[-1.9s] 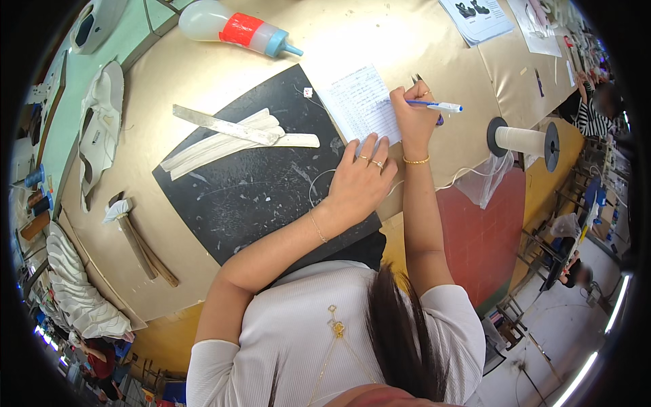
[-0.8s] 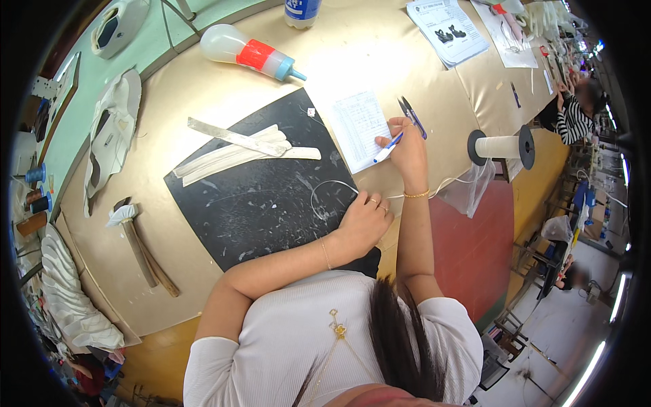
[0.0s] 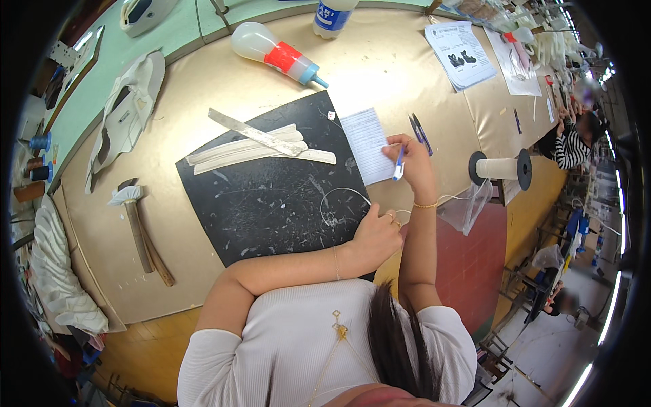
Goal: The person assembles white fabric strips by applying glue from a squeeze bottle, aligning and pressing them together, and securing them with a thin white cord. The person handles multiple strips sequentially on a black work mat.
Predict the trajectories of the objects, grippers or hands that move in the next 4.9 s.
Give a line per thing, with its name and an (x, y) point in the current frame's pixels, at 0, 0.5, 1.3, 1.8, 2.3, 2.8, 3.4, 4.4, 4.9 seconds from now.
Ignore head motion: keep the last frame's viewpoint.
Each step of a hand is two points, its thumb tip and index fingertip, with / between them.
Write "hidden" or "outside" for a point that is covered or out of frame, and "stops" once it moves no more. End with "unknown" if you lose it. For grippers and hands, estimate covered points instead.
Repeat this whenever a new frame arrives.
blue and white ballpoint pen: (401, 160) (401, 146) (369, 127) hidden hidden hidden hidden hidden hidden
small printed paper form: (366, 146) (349, 140) stops
white fabric strip: (254, 134) (254, 134) (254, 134) (254, 134) (259, 118) (304, 114) (261, 218) (279, 207) (284, 209)
thin white cord: (336, 189) (336, 189) (336, 189) (336, 189) (336, 189) (336, 189) hidden (339, 179) (402, 177)
left hand: (383, 241)/(385, 239) (380, 242)/(384, 233) (295, 249)/(295, 232) (294, 245)/(293, 227) (293, 239)/(289, 221) (267, 194)/(248, 170) (155, 234)/(134, 228) (319, 239)/(298, 204) (275, 215)/(270, 202)
right hand: (383, 149)/(385, 143) (401, 139)/(416, 111) (356, 130)/(368, 87) (316, 126)/(316, 110) (239, 104)/(241, 88) (299, 115)/(303, 99) (319, 213)/(306, 182) (339, 178)/(338, 169) (400, 152)/(394, 142)

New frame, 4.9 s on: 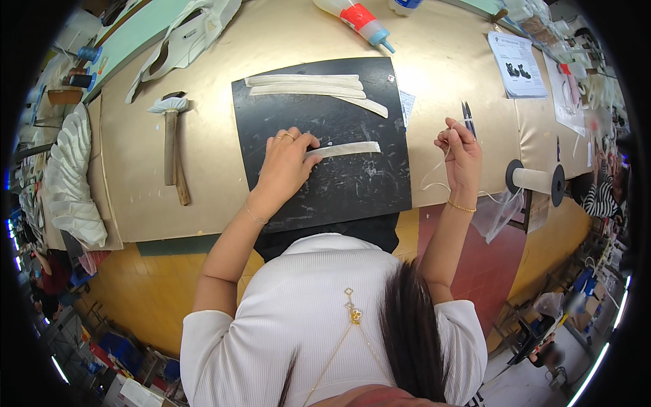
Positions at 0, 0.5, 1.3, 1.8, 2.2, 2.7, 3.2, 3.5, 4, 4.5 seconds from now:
white fabric strip: (328, 152) (265, 169) (332, 142) (317, 151) (327, 147) stops
thin white cord: (445, 158) (449, 153) (441, 182) (429, 176) (410, 159) (410, 158) (411, 158) stops
left hand: (316, 158)/(314, 145) (271, 175)/(268, 162) (317, 151)/(325, 135) (308, 197)/(300, 165) (314, 198)/(304, 168) (314, 197)/(304, 166) (316, 197)/(307, 162) (316, 197)/(303, 158) (315, 196)/(298, 162) (314, 196)/(294, 157)
right hand: (449, 130)/(445, 121) (457, 129)/(452, 125) (458, 136)/(451, 135) (326, 148)/(330, 154) (297, 147)/(304, 151) (303, 145)/(310, 150) (303, 147)/(310, 152) (302, 146)/(310, 151) (311, 146)/(322, 153) (312, 148)/(322, 154)

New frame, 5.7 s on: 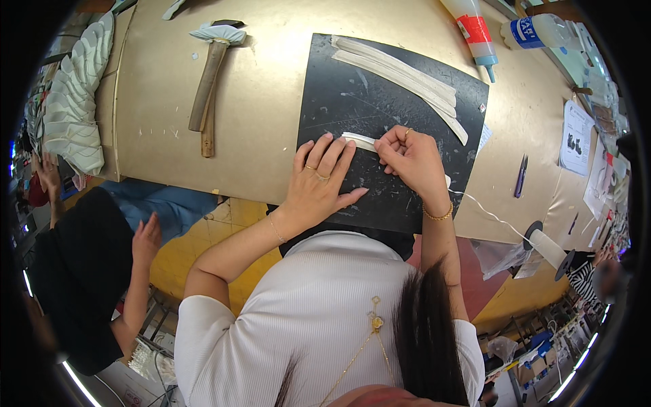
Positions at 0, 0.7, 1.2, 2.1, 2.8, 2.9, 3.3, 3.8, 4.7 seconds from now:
left hand: (359, 188)/(354, 145) (358, 189)/(353, 145) (360, 190)/(354, 146) (359, 190)/(354, 145) (359, 190)/(354, 146) (360, 190)/(355, 146) (360, 190)/(354, 147) (360, 188)/(356, 143) (368, 185)/(369, 144)

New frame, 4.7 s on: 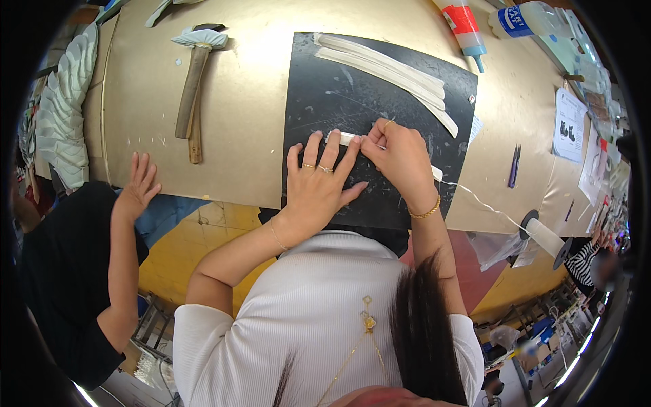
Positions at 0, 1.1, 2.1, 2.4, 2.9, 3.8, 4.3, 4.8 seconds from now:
thin white cord: (463, 186) (471, 195) (466, 197) (467, 193) (467, 192) (467, 193) (480, 203) (487, 205)
left hand: (358, 183)/(357, 142) (360, 184)/(369, 143) (329, 150)/(298, 104) (345, 136)/(341, 124) (288, 98)/(275, 89) (326, 120)/(328, 98) (384, 184)/(402, 163) (387, 184)/(405, 155)
right hand: (362, 140)/(373, 146) (410, 152)/(417, 158) (407, 157)/(414, 164) (406, 153)/(415, 160) (406, 153)/(414, 160) (405, 153)/(412, 159) (422, 158)/(428, 164) (434, 164)/(437, 171)

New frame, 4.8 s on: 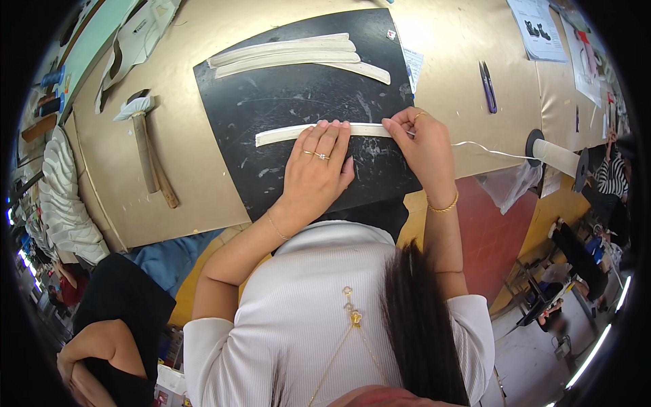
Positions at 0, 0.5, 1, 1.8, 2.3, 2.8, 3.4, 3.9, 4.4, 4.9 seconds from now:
white fabric strip: (325, 128) (323, 129) (323, 129) (325, 128) (322, 128) (323, 128) (323, 128) (335, 145) (338, 168) (336, 170)
left hand: (345, 161)/(347, 125) (347, 160)/(352, 126) (361, 162)/(369, 129) (378, 166)/(380, 128) (380, 165)/(386, 128) (377, 163)/(386, 129) (377, 162)/(389, 130) (336, 157)/(339, 135) (358, 156)/(373, 145) (352, 161)/(371, 147)
right hand: (386, 122)/(395, 127) (385, 124)/(394, 128) (383, 124)/(392, 128) (402, 130)/(406, 127) (398, 135)/(401, 130) (399, 147)/(394, 134) (398, 155)/(391, 136) (398, 143)/(398, 128) (398, 139)/(399, 130) (398, 146)/(394, 135)

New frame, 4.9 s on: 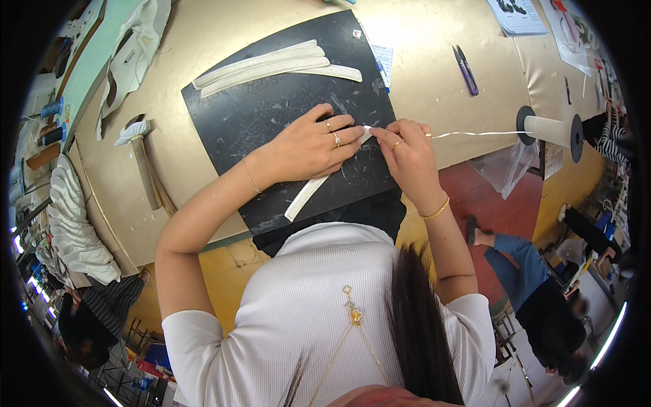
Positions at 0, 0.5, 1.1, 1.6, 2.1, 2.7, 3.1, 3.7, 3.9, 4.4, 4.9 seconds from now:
white fabric strip: (323, 172) (323, 171) (326, 164) (323, 163) (318, 168) (324, 152) (310, 142) (305, 128) (305, 127) (308, 126) (271, 121)
thin white cord: (448, 133) (447, 132) (449, 119) (450, 121) (420, 104) (437, 98) (439, 93) (518, 82) (500, 79) (477, 72) (477, 74)
left hand: (339, 162)/(355, 145) (339, 157)/(354, 143) (336, 145)/(340, 134) (328, 137)/(352, 130) (305, 125)/(352, 115) (346, 194)/(359, 169) (313, 183)/(334, 158) (298, 177)/(321, 158) (302, 172)/(323, 154) (301, 152)/(319, 133) (254, 133)/(250, 122)
right hand: (382, 141)/(376, 130) (383, 141)/(374, 129) (381, 119)/(378, 110) (503, 130)/(501, 123) (429, 131)/(427, 121) (365, 119)/(371, 104) (370, 108)/(379, 106) (521, 99)/(524, 108) (510, 94)/(512, 98) (481, 88)/(482, 88) (476, 87)/(478, 88)

